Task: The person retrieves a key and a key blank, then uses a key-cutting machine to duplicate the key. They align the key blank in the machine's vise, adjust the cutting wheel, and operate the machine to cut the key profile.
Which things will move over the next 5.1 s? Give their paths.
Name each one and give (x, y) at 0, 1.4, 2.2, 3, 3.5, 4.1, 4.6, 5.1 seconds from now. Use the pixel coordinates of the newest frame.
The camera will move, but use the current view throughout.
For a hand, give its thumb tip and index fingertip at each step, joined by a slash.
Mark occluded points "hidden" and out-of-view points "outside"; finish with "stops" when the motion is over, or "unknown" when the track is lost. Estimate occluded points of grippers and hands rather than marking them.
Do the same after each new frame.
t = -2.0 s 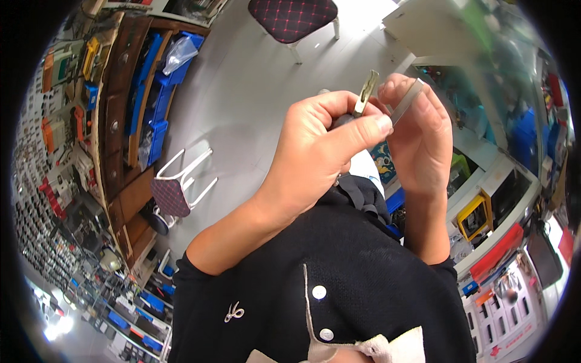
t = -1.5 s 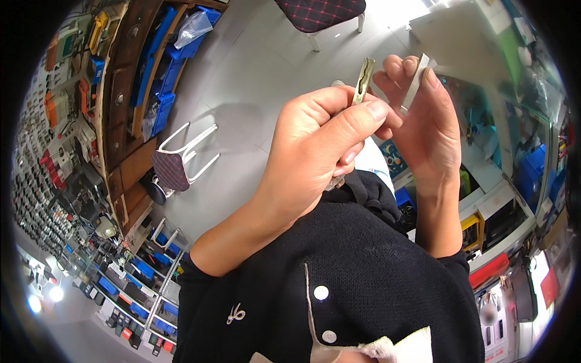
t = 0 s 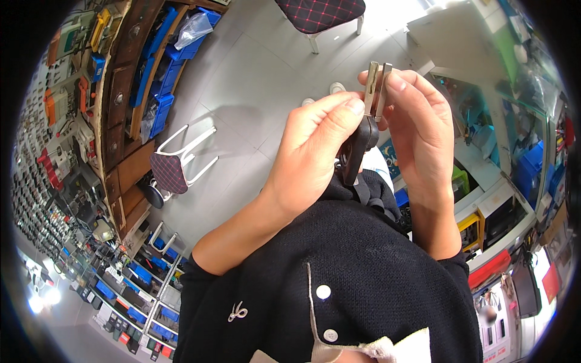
car key with black fob and keychain: (363, 132) (362, 130) (355, 117) (357, 121) (266, 118) (177, 207) (151, 219) (96, 177)
silver key blade blank: (382, 92) (379, 83) (378, 86) (375, 86) (280, 84) hidden hidden hidden
left hand: (354, 100)/(381, 107) (370, 107)/(383, 115) (381, 119)/(384, 109) (391, 129)/(380, 107) (281, 105)/(295, 105) (171, 205)/(177, 199) (146, 216)/(146, 210) (93, 175)/(95, 174)
right hand: (400, 77)/(379, 79) (392, 74)/(372, 71) (387, 77)/(372, 73) (389, 72)/(368, 73) (282, 70)/(270, 71) (162, 205)/(161, 204) (136, 218)/(136, 216) (89, 176)/(89, 175)

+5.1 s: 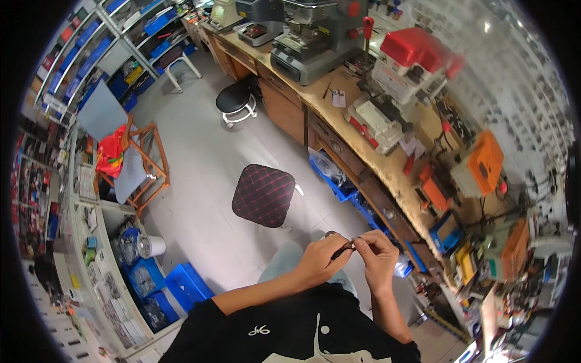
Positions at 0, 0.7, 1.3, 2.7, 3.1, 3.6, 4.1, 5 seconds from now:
car key with black fob and keychain: (340, 251) (354, 127) (318, 96) (241, 106) (245, 87) (255, 77) (260, 60) (269, 29)
silver key blade blank: hidden hidden (334, 99) hidden (251, 91) (264, 82) (289, 66) hidden
quilted stool with white legs: (263, 195) (263, 195) (263, 195) (240, 176) (256, 142) (264, 111) stops
left hand: (349, 253)/(346, 248) (361, 126)/(358, 130) (326, 95)/(324, 98) (245, 110)/(242, 111) (247, 90)/(245, 91) (258, 79)/(258, 83) (261, 57)/(265, 61) (277, 30)/(282, 28)
right hand: (354, 242)/(355, 241) (367, 123)/(365, 122) (334, 98)/(331, 97) (243, 187)/(248, 185) (256, 149)/(259, 149) (268, 108)/(272, 106) (289, 64)/(288, 66) (323, 42)/(323, 44)

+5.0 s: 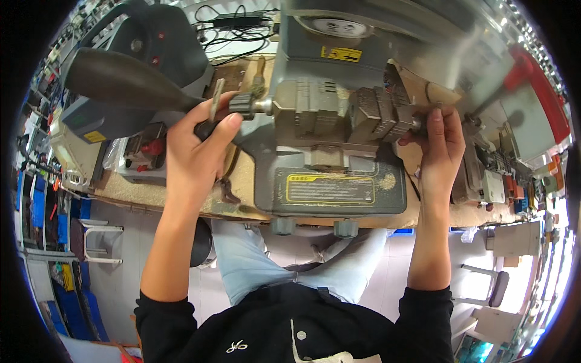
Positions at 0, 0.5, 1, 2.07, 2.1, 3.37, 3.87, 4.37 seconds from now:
car key with black fob and keychain: (205, 129) (195, 140) (191, 136) (226, 126) (230, 118) hidden hidden (226, 121)
grey key machine carriage with lever: (329, 181) (330, 187) (325, 187) (329, 188) (328, 189) hidden (312, 180) (338, 179)
steel guide-side vise clamp with knob: (307, 107) (303, 109) (303, 107) (313, 103) (316, 99) hidden (297, 93) (318, 99)
steel cutter-side vise clamp with knob: (379, 114) (378, 123) (376, 113) (385, 121) (378, 123) hidden (363, 106) (391, 113)
left hand: (238, 116)/(236, 98) (227, 125)/(224, 107) (223, 119)/(222, 100) (246, 130)/(240, 99) (243, 128)/(239, 96) unknown
right hand: (435, 109)/(421, 109) (444, 125)/(429, 121) (456, 127)/(446, 119) (390, 143)/(404, 106) (388, 141)/(401, 112) (334, 126)/(347, 95) (381, 143)/(395, 112) (406, 138)/(407, 86)

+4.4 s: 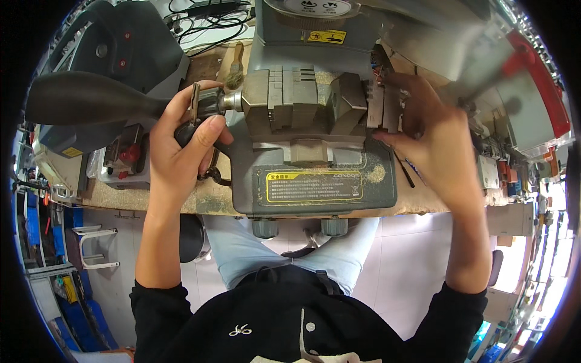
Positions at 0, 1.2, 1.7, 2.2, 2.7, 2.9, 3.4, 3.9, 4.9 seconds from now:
car key with black fob and keychain: (186, 132) hidden (182, 133) (196, 127) (205, 125) (206, 124) (201, 125) (201, 126) (242, 186)
grey key machine carriage with lever: (313, 180) hidden (311, 185) (321, 179) (326, 177) (325, 176) (324, 178) (322, 179) (313, 174)
steel cutter-side vise clamp with knob: (370, 104) (365, 103) (367, 105) (346, 100) stops
right hand: (389, 132)/(389, 73) (372, 126)/(381, 69) (379, 133)/(385, 78) (390, 124)/(400, 61) (323, 119)/(317, 68) (320, 118)/(322, 76) (328, 123)/(322, 42) (328, 137)/(321, 81) (258, 204)/(254, 169)

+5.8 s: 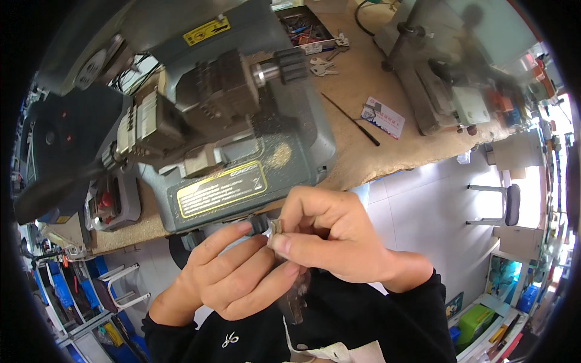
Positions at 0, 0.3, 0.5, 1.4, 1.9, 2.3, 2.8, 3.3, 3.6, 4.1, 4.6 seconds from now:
car key with black fob and keychain: (289, 277) (307, 260) (314, 257) (227, 282) (312, 275) (410, 206) (402, 167) (398, 157) (397, 154) (423, 153) (406, 184)
red-handled tool: hidden hidden hidden hidden (478, 100) (478, 100) (462, 83) (460, 95) (469, 98) (463, 92) (470, 100)
left hand: (285, 264)/(295, 261) (308, 270)/(329, 278) (317, 267)/(331, 258) (252, 272)/(235, 301) (310, 274)/(322, 284) (392, 213)/(432, 203) (387, 173)/(417, 158) (385, 164)/(411, 147) (383, 160)/(411, 144) (414, 165)/(428, 146) (400, 194)/(413, 179)
right hand: (278, 247)/(290, 243) (300, 234)/(314, 230) (312, 220)/(325, 221) (320, 57)/(315, 39) (372, 130)/(374, 122) (481, 146)/(483, 140) (457, 83)/(461, 80) (456, 100)/(458, 96) (468, 100)/(468, 97) (463, 91)/(466, 96) (456, 201)/(454, 200)

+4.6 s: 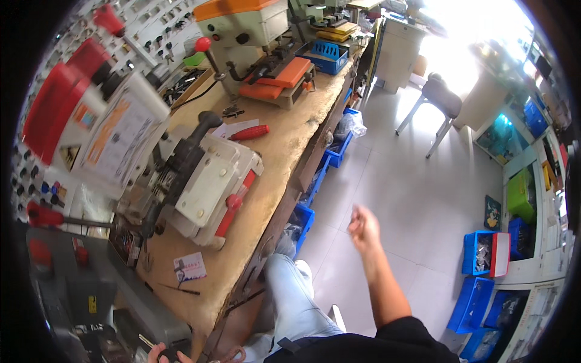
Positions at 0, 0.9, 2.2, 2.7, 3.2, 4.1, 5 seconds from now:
car key with black fob and keychain: (167, 355) outside hidden (404, 27) outside outside outside
left hand: (182, 354)/(161, 355) outside unknown
right hand: (359, 206)/(356, 208) (223, 316)/(217, 311) (350, 312)/(325, 298) (455, 207)/(440, 205) (451, 76)/(456, 86) outside/(385, 1) (379, 11)/(375, 9)

